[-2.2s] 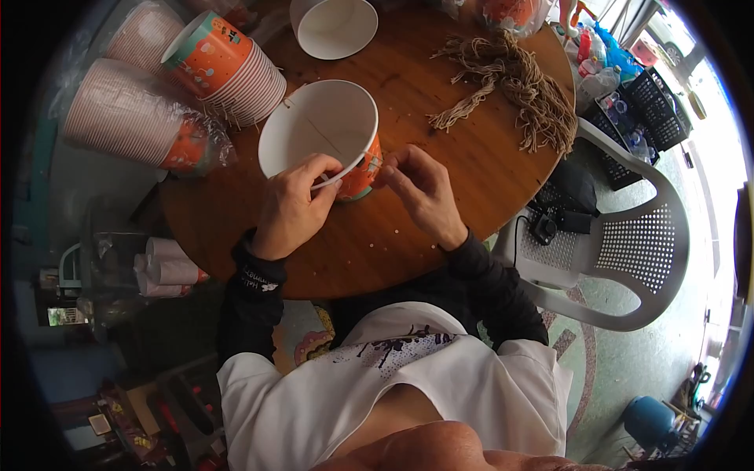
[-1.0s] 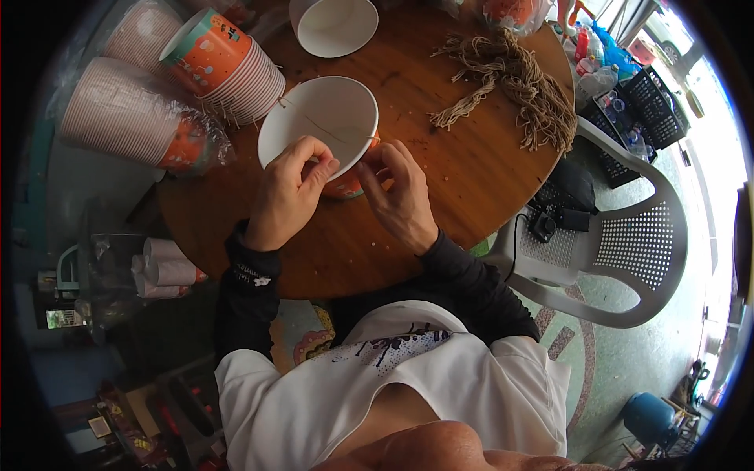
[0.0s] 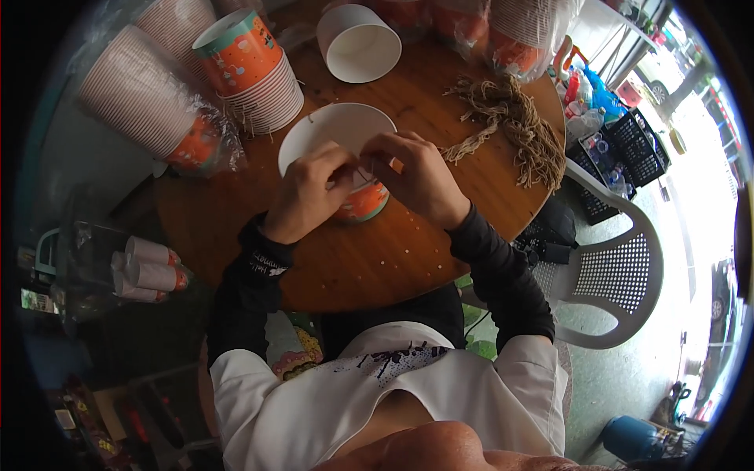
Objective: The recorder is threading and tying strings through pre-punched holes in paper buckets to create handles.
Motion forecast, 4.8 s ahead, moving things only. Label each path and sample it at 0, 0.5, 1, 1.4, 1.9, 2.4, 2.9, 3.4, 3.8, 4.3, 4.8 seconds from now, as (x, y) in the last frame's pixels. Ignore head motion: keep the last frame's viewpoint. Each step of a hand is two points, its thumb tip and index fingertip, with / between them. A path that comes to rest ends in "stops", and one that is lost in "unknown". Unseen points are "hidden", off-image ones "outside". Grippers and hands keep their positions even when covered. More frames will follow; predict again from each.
orange paper bucket: (339, 155) (332, 150) (342, 141) (342, 159) (353, 171) stops
piece of twine: (360, 168) (337, 167) (347, 165) (351, 181) (348, 167) (356, 175) (355, 177) (349, 184) (342, 182) (335, 180) (327, 182)
left hand: (356, 173)/(358, 166) (323, 157)/(323, 153) (350, 174)/(347, 169) (334, 164)/(336, 163) (346, 180)/(349, 182) (343, 177)/(350, 178) (348, 183)/(351, 180) (334, 193)/(331, 190) (324, 186)/(322, 180) (328, 184)/(336, 178) (338, 191)/(337, 182)
right hand: (373, 165)/(373, 156) (353, 171)/(351, 162) (360, 161)/(349, 150) (365, 161)/(357, 145) (360, 151)/(353, 143) (372, 184)/(366, 164) (367, 182)/(367, 175) (368, 171)/(379, 165) (354, 196)/(363, 188) (335, 186)/(341, 177) (328, 185)/(338, 180)

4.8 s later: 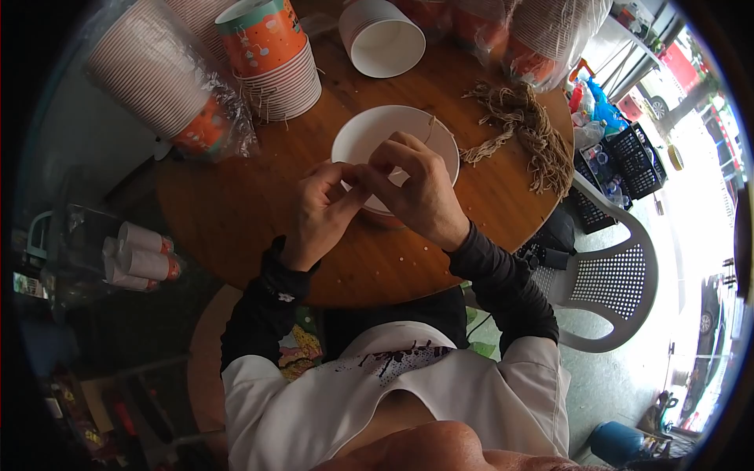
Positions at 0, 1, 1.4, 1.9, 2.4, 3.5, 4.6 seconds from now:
piece of twine: (359, 172) (369, 172) (369, 172) (368, 170) (366, 171) (366, 166) (401, 156)
left hand: (369, 183)/(367, 173) (360, 172)/(365, 164) (356, 172)/(357, 160) (357, 174)/(356, 165) (355, 173)/(356, 166) (367, 179)/(374, 171) (383, 166)/(382, 158)
right hand: (365, 175)/(373, 171) (381, 180)/(381, 169) (378, 181)/(380, 172) (379, 181)/(380, 171) (380, 183)/(378, 171) (381, 171)/(382, 160) (413, 166)/(406, 151)

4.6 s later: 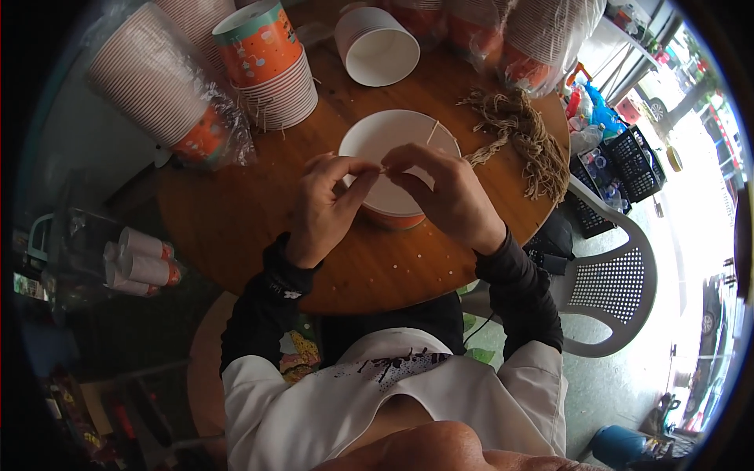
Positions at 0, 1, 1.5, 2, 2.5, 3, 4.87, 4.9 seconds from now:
orange paper bucket: (399, 166) (417, 155) (406, 138) outside (241, 31) (256, 42) stops
piece of twine: (383, 168) (457, 169) (466, 169) (394, 85) (326, 26) (326, 26) hidden hidden
orange paper bucket: (382, 57) (382, 57) (382, 57) (382, 57) (382, 57) (382, 57) (335, 123) (335, 125)
left hand: (376, 175)/(374, 167) (397, 201)/(396, 193) (384, 176)/(389, 167) (226, 44)/(229, 44) (230, 69)/(218, 63) (248, 42)/(236, 20) (292, 138)/(283, 116) (290, 142)/(281, 118)
right hand: (405, 175)/(398, 160) (487, 136)/(487, 129) (442, 222)/(435, 193) (459, 205)/(462, 178) (462, 201)/(463, 182) (460, 204)/(461, 184) (477, 127)/(477, 122) (481, 133)/(480, 127)

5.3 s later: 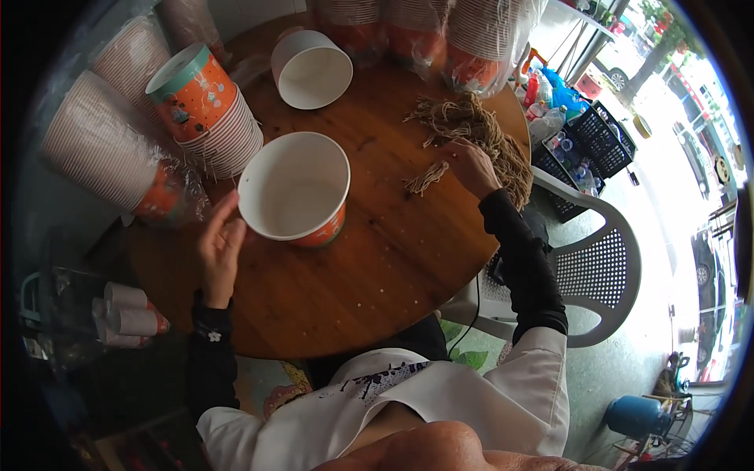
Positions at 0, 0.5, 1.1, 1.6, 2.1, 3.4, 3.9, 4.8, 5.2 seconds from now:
orange paper bucket: (296, 190) (327, 175) (294, 162) stops
piece of twine: hidden hidden hidden (425, 160) (420, 160) (362, 286) (335, 281) (345, 265) (368, 258)
left hand: (245, 223)/(238, 195) (325, 221)/(328, 196) (296, 197)/(298, 179) (410, 167)/(417, 173) (415, 167)/(410, 178) (334, 277)/(327, 274) (307, 275)/(320, 279) (335, 263)/(330, 265) (332, 233)/(321, 216)
right hand: (447, 156)/(446, 153) (452, 119)/(451, 115) (456, 95)/(456, 90) (447, 152)/(444, 148) (441, 170)/(438, 164) (377, 240)/(366, 228) (346, 280)/(347, 281) (353, 267)/(358, 263) (369, 243)/(371, 245)

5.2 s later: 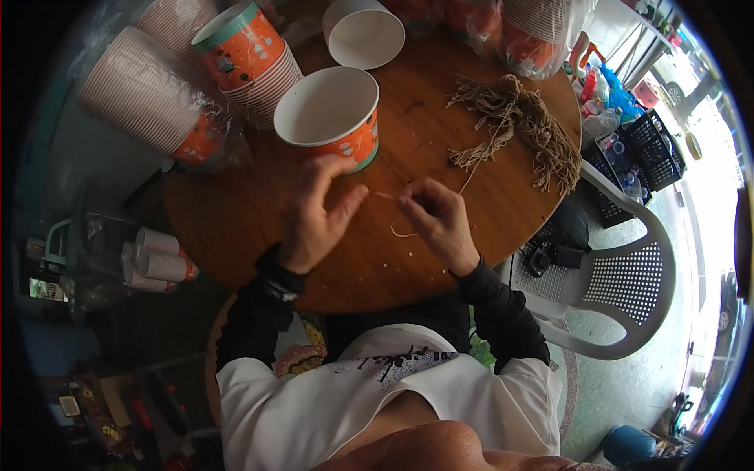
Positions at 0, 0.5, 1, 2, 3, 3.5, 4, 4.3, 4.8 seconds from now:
orange paper bucket: (330, 119) (341, 130) (366, 135) (356, 138) (358, 137) (362, 136) (366, 135) (356, 138) (359, 153)
piece of twine: (398, 217) (417, 128) (404, 180) (392, 171) (405, 204) (407, 206) (407, 205) (406, 203) (396, 169)
left hand: (363, 184)/(353, 166) (362, 152)/(360, 136) (363, 168)/(366, 155) (367, 181)/(382, 160) (378, 181)/(378, 170) (394, 171)/(385, 167) (385, 153)/(394, 158) (391, 147)/(402, 141) (388, 169)/(390, 165)
right hand: (401, 200)/(403, 203) (429, 133)/(419, 136) (362, 217)/(365, 210) (402, 180)/(402, 181) (405, 175)/(407, 174) (409, 169)/(412, 167) (411, 164)/(414, 161) (407, 159)/(410, 159) (411, 166)/(412, 156)

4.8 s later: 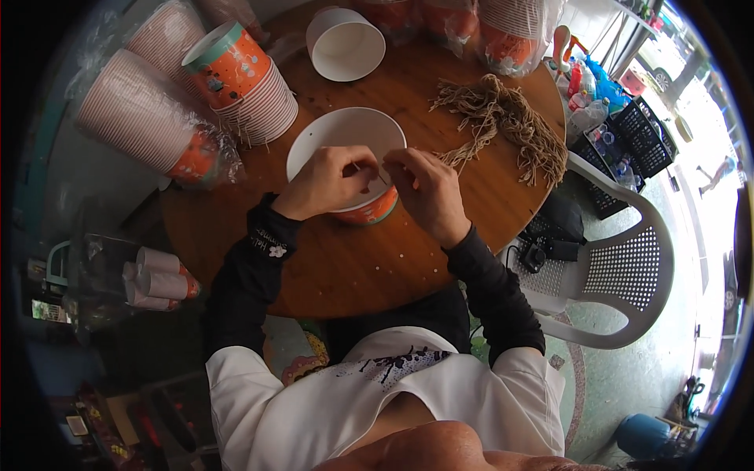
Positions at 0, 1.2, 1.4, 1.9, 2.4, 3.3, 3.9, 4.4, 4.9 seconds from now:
piece of twine: (382, 174) (374, 188) (370, 185) (391, 188) (413, 209) (407, 189) (408, 208) (398, 188) (396, 184)
left hand: (374, 175)/(376, 171) (365, 181)/(367, 169) (355, 167)/(363, 167) (375, 168)/(380, 168) (391, 179)/(398, 186) (385, 186)/(384, 181) (388, 175)/(400, 177) (385, 173)/(393, 172) (387, 173)/(391, 169)
right hand: (395, 170)/(396, 160) (385, 183)/(383, 174) (409, 205)/(405, 194) (415, 200)/(407, 190) (426, 174)/(425, 162) (430, 165)/(437, 160) (398, 173)/(398, 162) (401, 179)/(403, 169) (400, 182)/(403, 173)

